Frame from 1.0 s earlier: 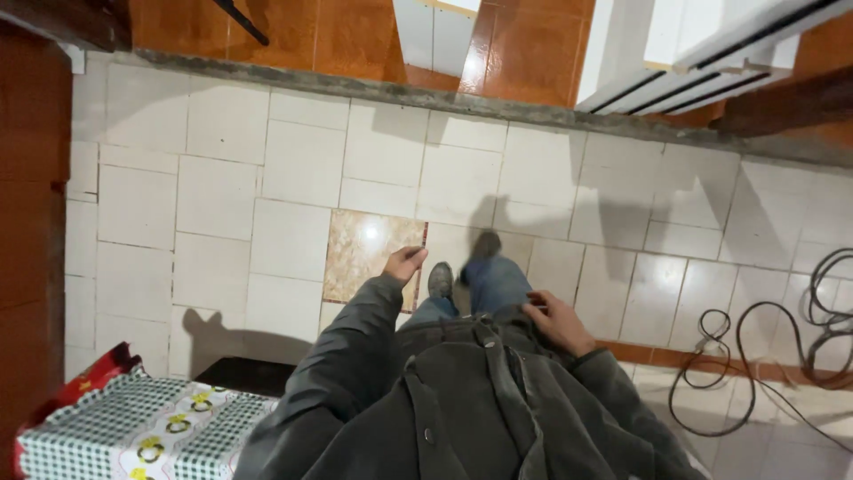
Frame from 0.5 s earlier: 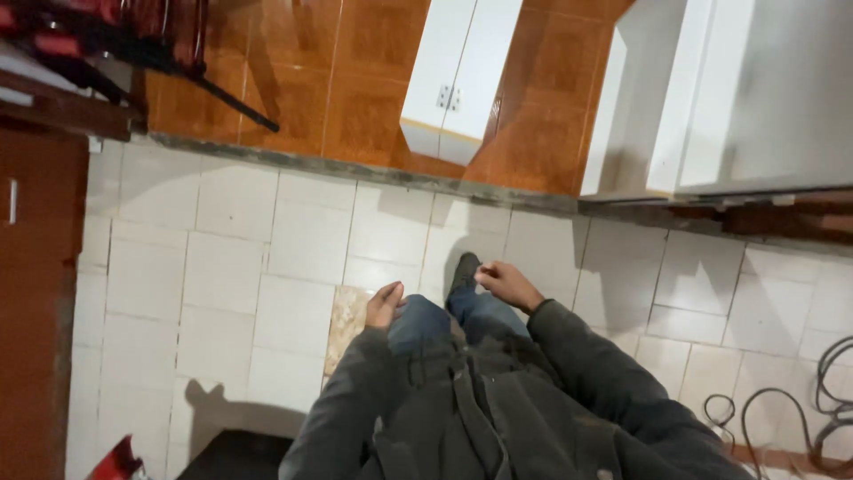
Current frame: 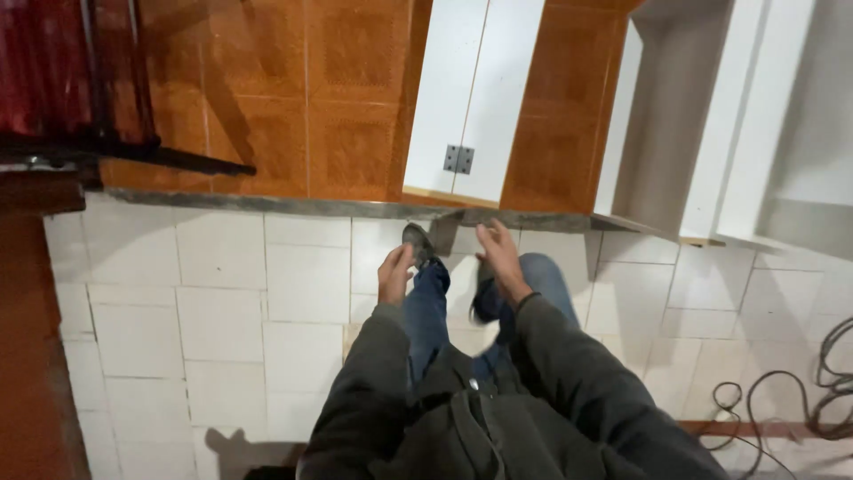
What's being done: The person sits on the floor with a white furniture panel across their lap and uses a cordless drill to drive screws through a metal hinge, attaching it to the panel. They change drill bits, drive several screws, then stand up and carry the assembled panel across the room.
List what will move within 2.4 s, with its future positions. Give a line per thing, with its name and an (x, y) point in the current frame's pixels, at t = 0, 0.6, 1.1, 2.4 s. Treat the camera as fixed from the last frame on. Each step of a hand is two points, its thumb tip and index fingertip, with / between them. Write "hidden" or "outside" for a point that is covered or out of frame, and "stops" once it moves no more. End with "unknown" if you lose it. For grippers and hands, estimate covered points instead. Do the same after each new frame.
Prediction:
white hinged furniture panel assembly: (473, 93) (470, 117) (469, 99) (474, 87)
left hand: (408, 252)/(407, 247) (411, 161)/(421, 176) (423, 140)/(433, 156) (419, 40)/(417, 60)
right hand: (483, 235)/(494, 225) (507, 198)/(489, 201) (510, 194)/(496, 195) (541, 62)/(548, 65)

